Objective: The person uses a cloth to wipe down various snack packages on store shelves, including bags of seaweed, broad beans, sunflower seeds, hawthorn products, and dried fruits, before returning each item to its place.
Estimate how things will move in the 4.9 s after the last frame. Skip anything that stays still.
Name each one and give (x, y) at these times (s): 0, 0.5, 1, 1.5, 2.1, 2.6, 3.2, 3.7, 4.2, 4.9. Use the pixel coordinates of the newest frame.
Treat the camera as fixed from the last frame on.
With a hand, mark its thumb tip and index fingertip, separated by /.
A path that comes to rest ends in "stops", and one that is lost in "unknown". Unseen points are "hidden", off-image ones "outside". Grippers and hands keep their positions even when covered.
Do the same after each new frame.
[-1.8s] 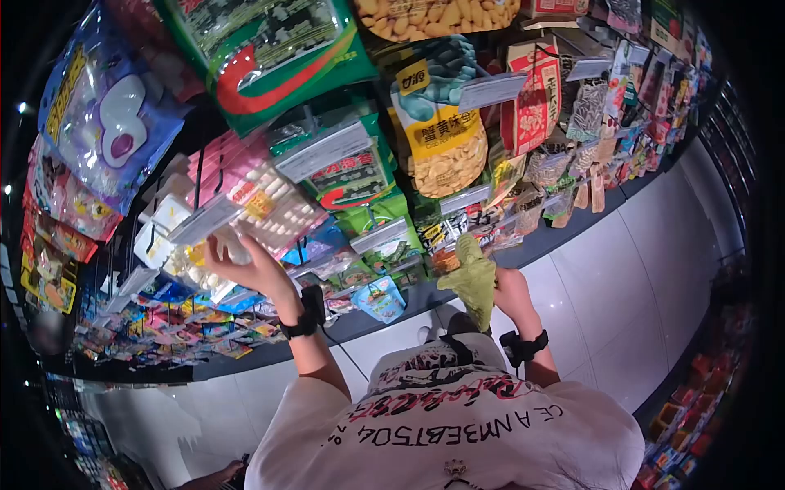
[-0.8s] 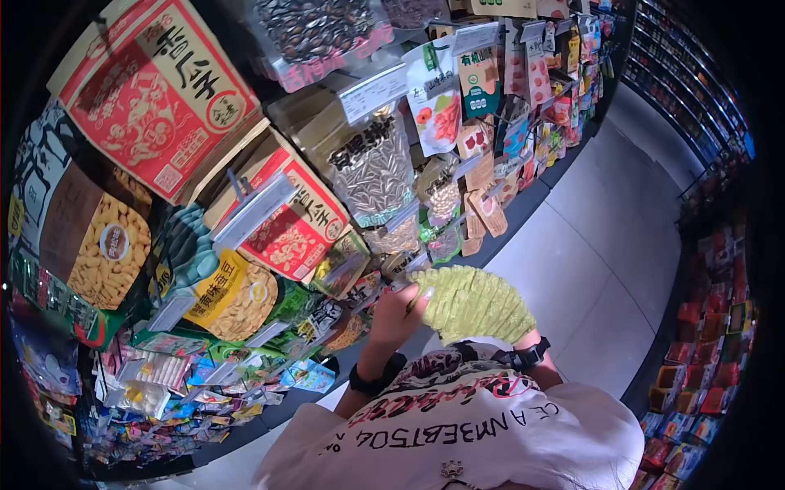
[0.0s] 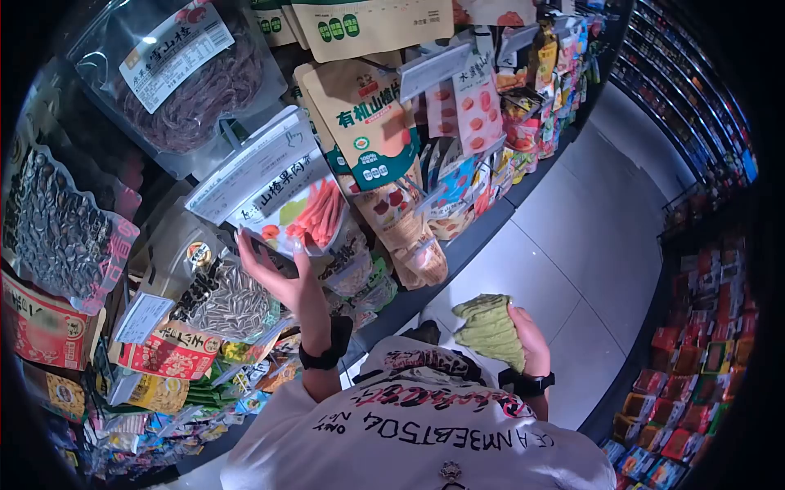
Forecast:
green cleaning cloth: (489, 328) (470, 240) (466, 209) (445, 217) (451, 221) (350, 303) (346, 289) (375, 289) (378, 351) (379, 284)
white hawthorn strips pouch: (292, 196) (293, 195) (297, 191) (341, 225) (355, 279) (332, 271) (325, 282) (291, 296) (290, 316) (299, 312)
left hand: (293, 245)/(242, 235) (292, 231)/(278, 228) (329, 213)/(313, 212) (353, 270)/(323, 259) (357, 359)/(335, 328) (360, 319)/(333, 307) (357, 322)/(332, 317) (345, 318)/(297, 328) (315, 361)/(303, 340) (309, 350)/(290, 344)
right hand: (511, 303)/(492, 308) (486, 210)/(470, 222) (474, 187)/(463, 194) (448, 193)/(432, 196) (446, 201)/(430, 185) (383, 309)/(345, 277) (371, 295)/(344, 265) (389, 296)/(372, 286) (395, 351)/(370, 352) (388, 291)/(375, 290)

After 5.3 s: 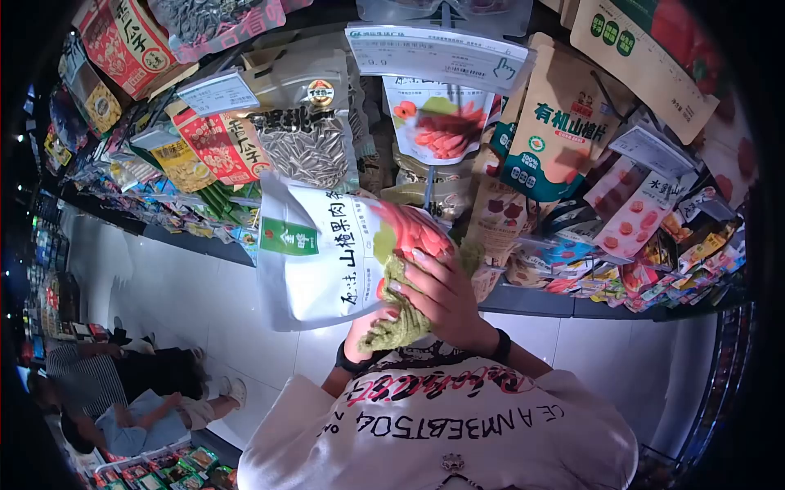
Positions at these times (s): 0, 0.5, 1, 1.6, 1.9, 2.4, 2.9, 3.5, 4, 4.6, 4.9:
green cleaning cloth: (411, 300) (460, 260) (497, 203) (495, 193) (491, 193) (561, 236) (620, 279) (641, 301) (649, 286) (607, 351) (642, 313)
white hawthorn strips pouch: (350, 249) (401, 196) (462, 124) (478, 112) (473, 115) (474, 100) (490, 130) stops
tan and teal hawthorn slices pouch: (558, 126) (558, 126) (558, 126) (558, 126) (558, 126) (558, 126) (566, 159) (616, 196) (629, 272) (633, 293) (643, 306)
left hand: (390, 300)/(395, 283) (384, 204)/(368, 179) (420, 130)/(371, 85) (448, 127)/(445, 67) (462, 119)/(460, 65) (495, 159)/(488, 109) (531, 174)/(523, 157) (569, 191)/(566, 211) (576, 288)/(566, 298) (585, 329)/(576, 334) (597, 338)/(586, 343)
right hand: (416, 298)/(403, 282) (456, 262)/(458, 223) (505, 180)/(503, 175) (505, 183)/(501, 166) (499, 181)/(494, 167) (564, 234)/(570, 215) (623, 280)/(628, 269) (644, 297)/(641, 285) (655, 291)/(651, 276) (597, 357)/(602, 337) (624, 331)/(638, 304)

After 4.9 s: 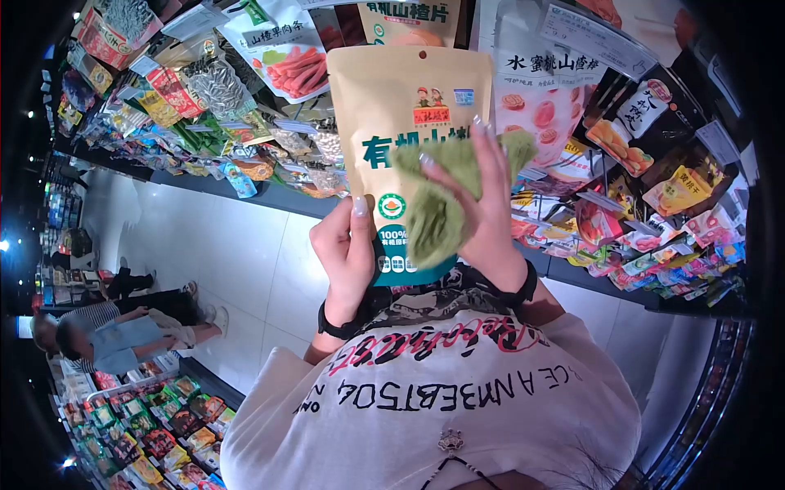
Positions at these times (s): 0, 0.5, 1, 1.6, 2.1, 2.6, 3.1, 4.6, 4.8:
green cleaning cloth: (456, 190) (510, 166) (449, 194) (475, 189) (434, 235) (440, 244) (565, 213) (445, 232) (451, 169)
tan and teal hawthorn slices pouch: (411, 159) (457, 172) (348, 134) (387, 113) (396, 140) (396, 132) (416, 146) (366, 156) (382, 194)
left hand: (358, 201)/(369, 217) (392, 212)/(394, 221) (293, 191)/(312, 181) (373, 175)/(370, 163) (348, 172)/(357, 130) (352, 146)/(357, 134) (372, 164)/(381, 152) (330, 156)/(346, 151) (371, 155)/(387, 155)
right hand: (429, 212)/(429, 167) (481, 170)/(490, 125) (443, 189)/(430, 178) (459, 193)/(452, 173) (447, 222)/(443, 204) (466, 230)/(462, 213) (590, 213)/(581, 187) (460, 232)/(446, 203) (440, 176)/(436, 142)

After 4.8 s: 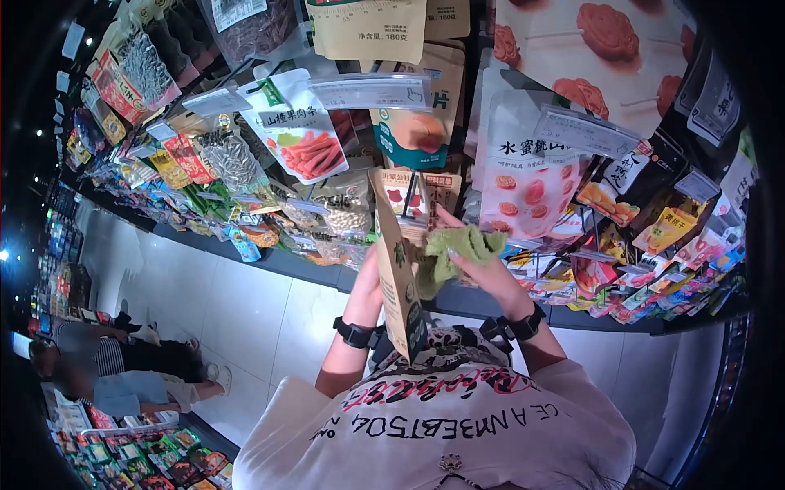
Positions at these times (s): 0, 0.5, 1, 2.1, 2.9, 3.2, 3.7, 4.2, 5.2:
green cleaning cloth: (457, 252) (442, 191) (422, 159) (429, 139) (425, 157) (431, 160) (416, 142) (449, 245) (491, 292)
tan and teal hawthorn slices pouch: (397, 279) (392, 223) (393, 149) (414, 148) (399, 139) (404, 141) (412, 124) (406, 127) (406, 127)
left hand: (384, 240)/(397, 239) (356, 207)/(372, 204) (380, 160)/(354, 113) (423, 160)/(411, 134) (404, 132)/(390, 90) (407, 134)/(395, 90) (403, 151)/(392, 121) unknown
right hand: (448, 260)/(443, 228) (433, 187)/(435, 173) (428, 147)/(436, 128) (440, 138)/(440, 115) (430, 152)/(436, 124) (438, 152)/(442, 126) (426, 141)/(432, 112) (446, 245)/(449, 218) (494, 293)/(497, 273)

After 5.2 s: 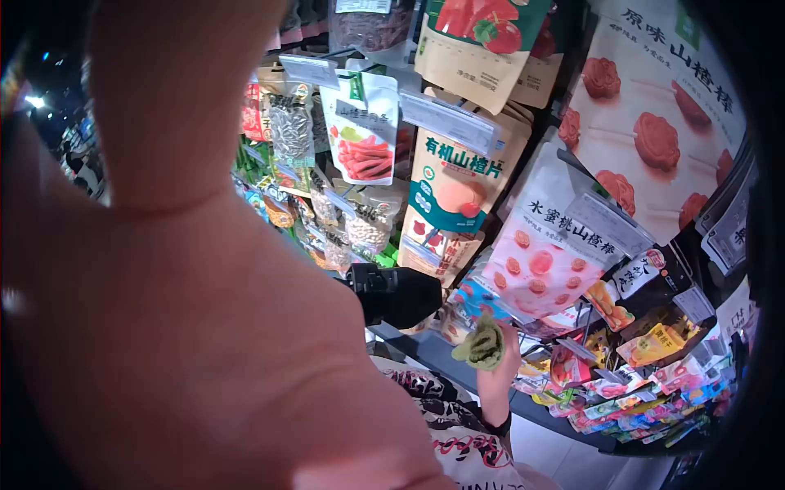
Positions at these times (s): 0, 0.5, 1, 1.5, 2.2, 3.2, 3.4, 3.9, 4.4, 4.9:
green cleaning cloth: (481, 343) (465, 355) (450, 367) (511, 428) (595, 417) (604, 363) (537, 347) (487, 347) (477, 329) (511, 353)
white and pink peach hawthorn pouch: (546, 245) (546, 245) (546, 245) (564, 259) (563, 280) (524, 344) (527, 328) (499, 295) (470, 297) (491, 342)
right hand: (483, 345)/(493, 328) (466, 355)/(475, 340) (454, 378)/(470, 361) (520, 432)/(518, 429) (586, 445)/(604, 432) (614, 362)/(621, 345) (503, 368)/(520, 334) (457, 360)/(456, 333) (456, 346)/(463, 311) (561, 339)/(576, 328)

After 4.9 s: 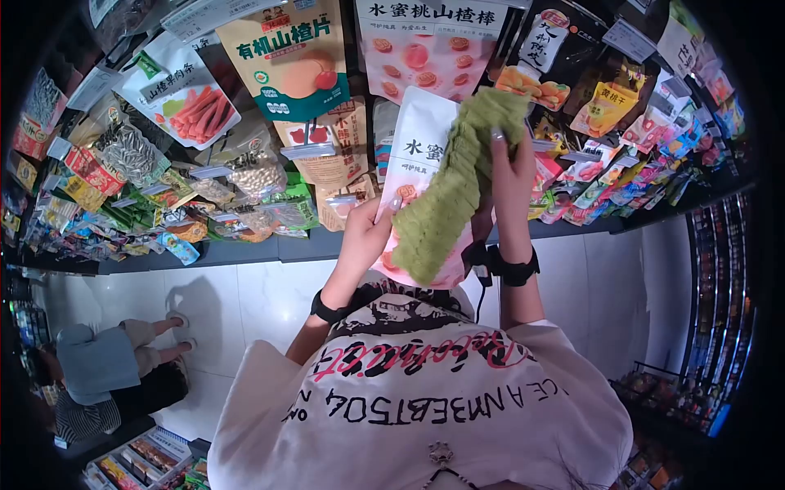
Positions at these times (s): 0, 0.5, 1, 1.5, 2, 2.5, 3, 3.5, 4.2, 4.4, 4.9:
green cleaning cloth: (459, 184) (456, 194) (475, 191) (503, 186) (468, 196) (435, 226) (472, 208) (449, 238) (469, 169) (466, 168) (488, 210)
white and pink peach hawthorn pouch: (429, 186) (425, 183) (418, 179) (425, 185) (430, 189) (425, 186) (431, 159) (437, 122) (460, 63) (464, 65) (448, 52)
left hand: (395, 203)/(397, 209) (390, 205)/(390, 216) (378, 199)/(380, 210) (380, 204)/(382, 209) (392, 206)/(394, 204) (383, 213)/(389, 214) (381, 197)/(386, 200) (370, 137)/(379, 138) (440, 47)/outside (464, 42)/(447, 11) (474, 72)/(485, 40)
right hand: (501, 136)/(509, 117) (465, 196)/(479, 178) (494, 185)/(497, 158) (529, 181)/(531, 172) (467, 234)/(460, 206) (420, 246)/(434, 215) (469, 198)/(470, 177) (464, 210)/(453, 193) (490, 144)/(487, 127) (491, 141)/(486, 126) (509, 201)/(506, 191)

